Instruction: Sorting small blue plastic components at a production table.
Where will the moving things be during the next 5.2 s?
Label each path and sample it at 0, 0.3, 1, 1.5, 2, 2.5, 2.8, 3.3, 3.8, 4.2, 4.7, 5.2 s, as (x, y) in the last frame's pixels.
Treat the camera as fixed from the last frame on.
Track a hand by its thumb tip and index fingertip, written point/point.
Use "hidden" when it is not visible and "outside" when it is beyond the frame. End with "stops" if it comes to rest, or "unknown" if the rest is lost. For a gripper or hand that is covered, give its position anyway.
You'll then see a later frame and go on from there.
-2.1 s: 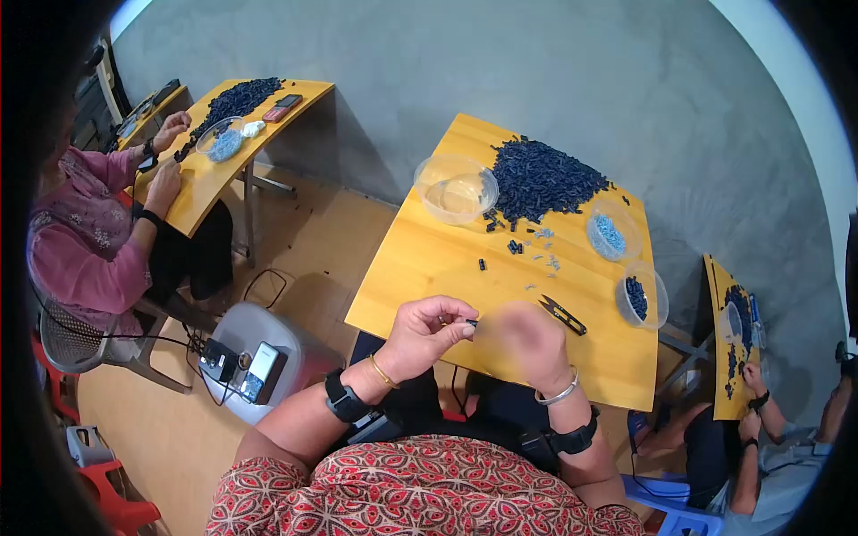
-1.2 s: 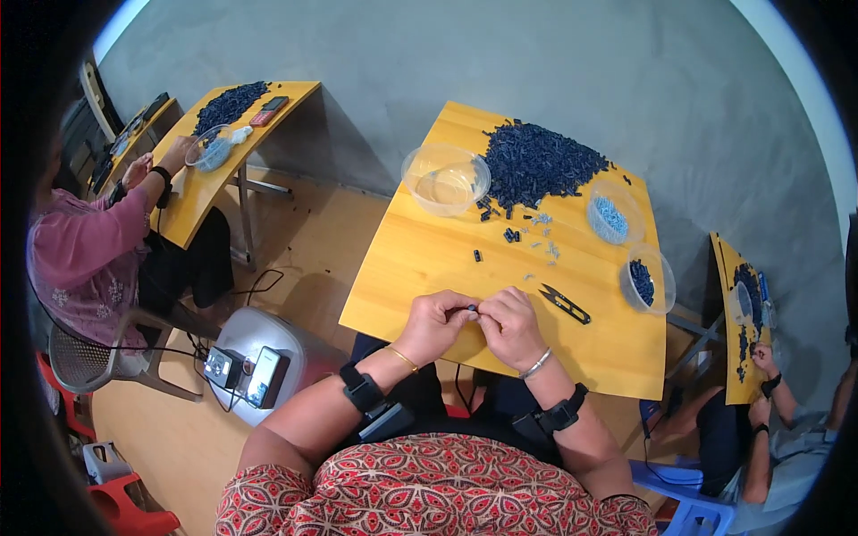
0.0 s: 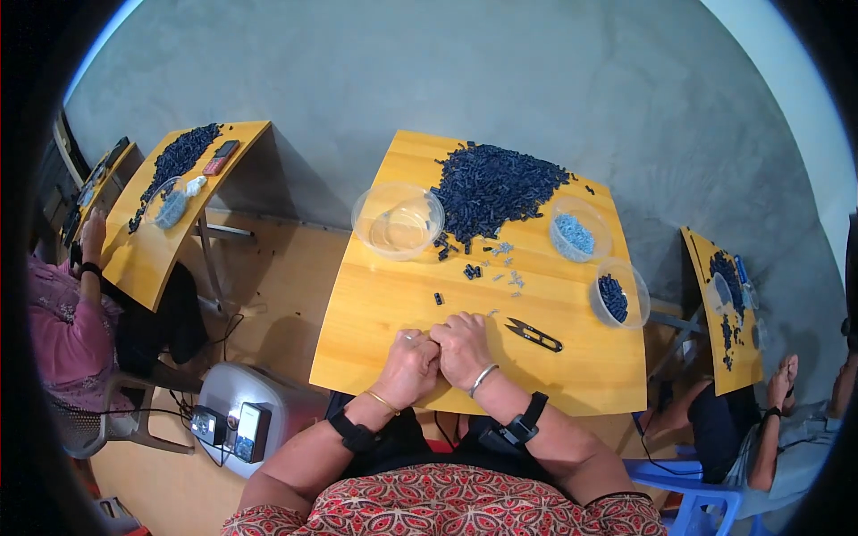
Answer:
dark blue plastic component: hidden hidden (442, 350) (461, 371) (455, 370) (502, 343) (605, 287) hidden hidden hidden hidden hidden
left hand: (432, 362)/(431, 364) (434, 362)/(432, 365) (425, 353)/(432, 350) (434, 369)/(448, 361) (435, 374)/(447, 364) (423, 364)/(436, 357) (422, 357)/(429, 351) (395, 343)/(410, 338) (393, 344)/(410, 340) (393, 333)/(410, 319) (383, 328)/(408, 317) (388, 334)/(412, 323)
right hand: (433, 343)/(436, 346) (433, 341)/(434, 347) (461, 371)/(465, 358) (477, 377)/(479, 374) (469, 376)/(470, 372) (509, 356)/(506, 351) (607, 294)/(607, 287) (503, 270)/(502, 269) (493, 275)/(487, 270) (511, 280)/(507, 277) (532, 308)/(531, 305) (515, 299)/(516, 297)

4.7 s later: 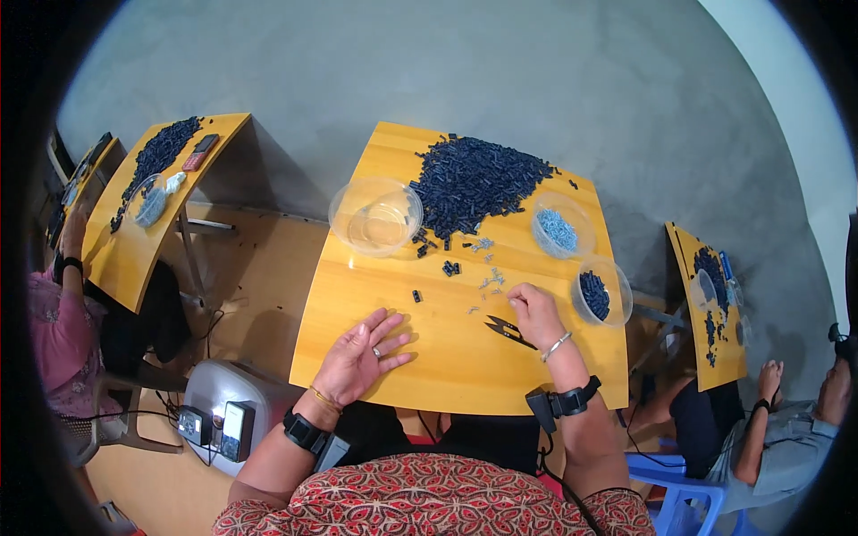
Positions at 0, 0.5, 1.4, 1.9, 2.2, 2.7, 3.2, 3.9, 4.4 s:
dark blue plastic component: (417, 296) (417, 296) (417, 296) (417, 296) (417, 296) (417, 296) (414, 316) (411, 342) (412, 352)
right hand: (513, 305)/(512, 301) (495, 295)/(496, 293) (474, 281)/(474, 279) (460, 304)/(461, 300) (481, 299)/(482, 296) (427, 297)/(427, 294) (428, 316)/(421, 302) (429, 349)/(427, 346) (439, 344)/(436, 338)

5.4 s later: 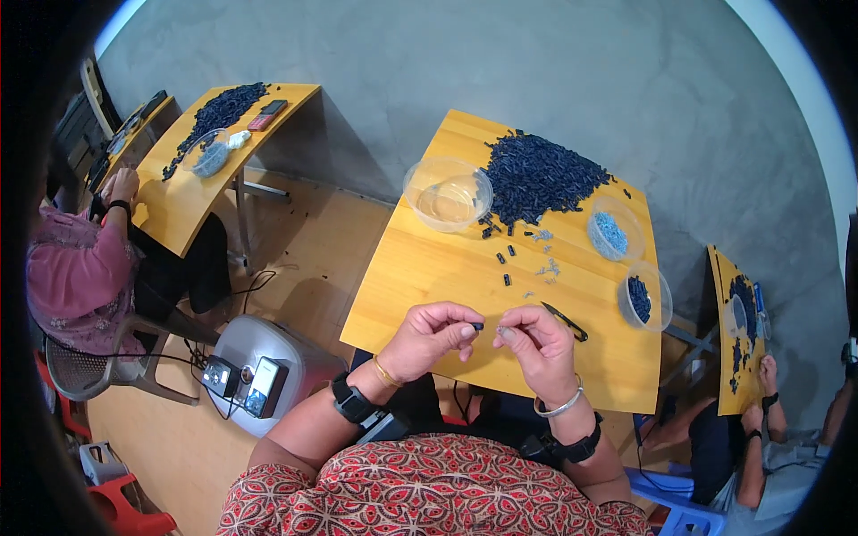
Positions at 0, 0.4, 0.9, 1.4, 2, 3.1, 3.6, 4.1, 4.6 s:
left hand: (463, 327)/(476, 320) (475, 337)/(484, 332) (474, 338)/(484, 330) (476, 343)/(483, 331) (477, 345)/(478, 341) stops
right hand: (503, 332)/(501, 325) (489, 335)/(488, 326) (496, 332)/(497, 326) (496, 333)/(494, 328) (492, 340)/(484, 337) (498, 347)/(489, 337) (489, 341)/(491, 337) (495, 337)/(497, 339) (490, 345)/(490, 341)

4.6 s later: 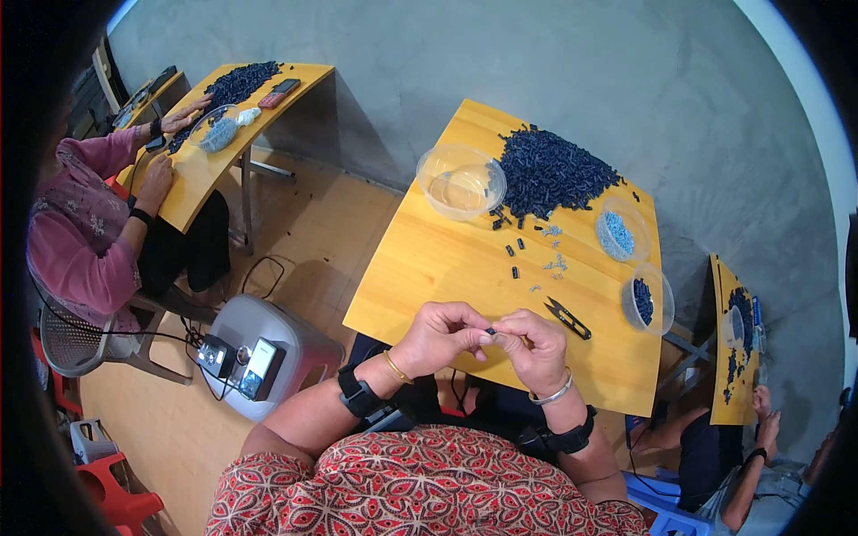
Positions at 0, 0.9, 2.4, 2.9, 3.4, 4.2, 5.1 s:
dark blue plastic component: (489, 331) (475, 332) (457, 306) (488, 329) (495, 334) (491, 334) (484, 318)
left hand: (485, 338)/(487, 335) (471, 337)/(472, 335) (450, 311)/(457, 307) (477, 334)/(487, 327) (485, 341)/(496, 332) (483, 338)/(491, 335) (479, 325)/(487, 317)
right hand: (496, 337)/(497, 333) (492, 347)/(484, 335) (540, 239)/(537, 235) (525, 337)/(521, 328) (514, 340)/(512, 334) (497, 339)/(496, 340) (497, 331)/(500, 325)

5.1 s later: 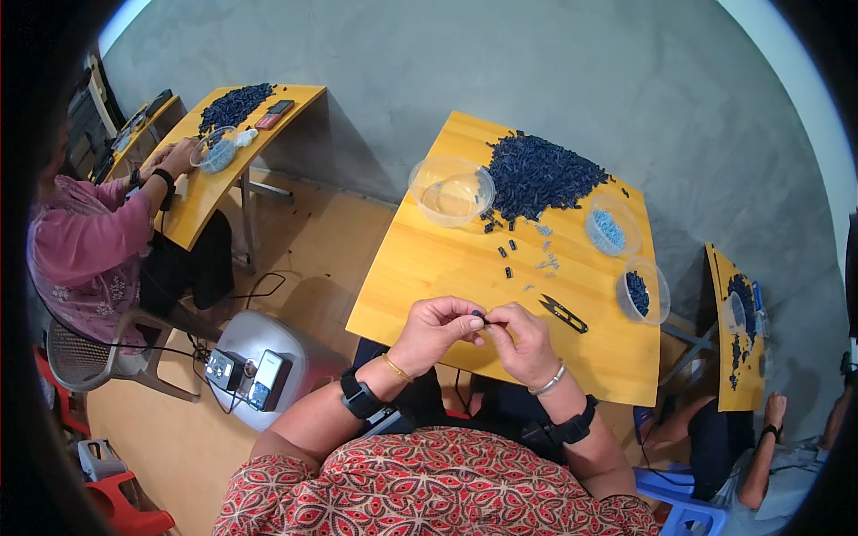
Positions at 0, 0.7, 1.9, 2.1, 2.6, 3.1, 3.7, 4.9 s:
black thread snips: (564, 315) (564, 315) (564, 315) (564, 315) (564, 315) (564, 315) (564, 315) (519, 332)
dark blue plastic component: (479, 316) (476, 319) (461, 296) (458, 292) (482, 303) (483, 305) (494, 320) (482, 306)
left hand: (474, 323)/(482, 315) (471, 326)/(475, 320) (467, 325)/(467, 323) (454, 296)/(461, 297) (467, 303)/(478, 305) (464, 305)/(476, 304) (480, 322)/(490, 323) (470, 311)/(489, 309)
right hand: (492, 327)/(494, 322) (493, 311)/(493, 307) (480, 301)/(478, 299) (501, 302)/(501, 292) (487, 315)/(492, 310) (500, 315)/(500, 309) (505, 321)/(501, 314) (514, 346)/(513, 319)

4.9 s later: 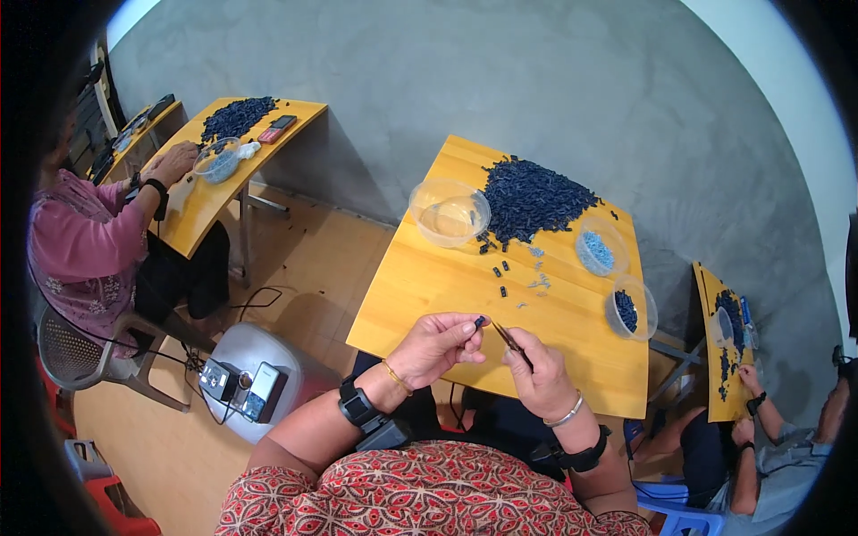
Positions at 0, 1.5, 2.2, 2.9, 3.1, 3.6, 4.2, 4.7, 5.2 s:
black thread snips: (513, 346) (493, 336) (494, 307) (503, 309) (508, 310) (536, 320) (568, 332) stops
dark blue plastic component: (479, 322) (481, 327) (480, 291) (485, 299) (492, 299) (485, 306) (487, 331) stops
left hand: (467, 327)/(485, 324) (478, 336)/(481, 336) (470, 305)/(468, 307) (480, 307)/(483, 297) (486, 307)/(488, 304) (475, 307)/(488, 317) (477, 335)/(479, 341) (484, 337)/(490, 330) (477, 338)/(481, 333)
right hand: (509, 359)/(507, 333) (502, 353)/(491, 317) (491, 322)/(491, 286) (499, 326)/(494, 296) (506, 327)/(501, 293) (530, 333)/(528, 300) (518, 335)/(519, 325) (495, 338)/(495, 336) (498, 323)/(498, 317)

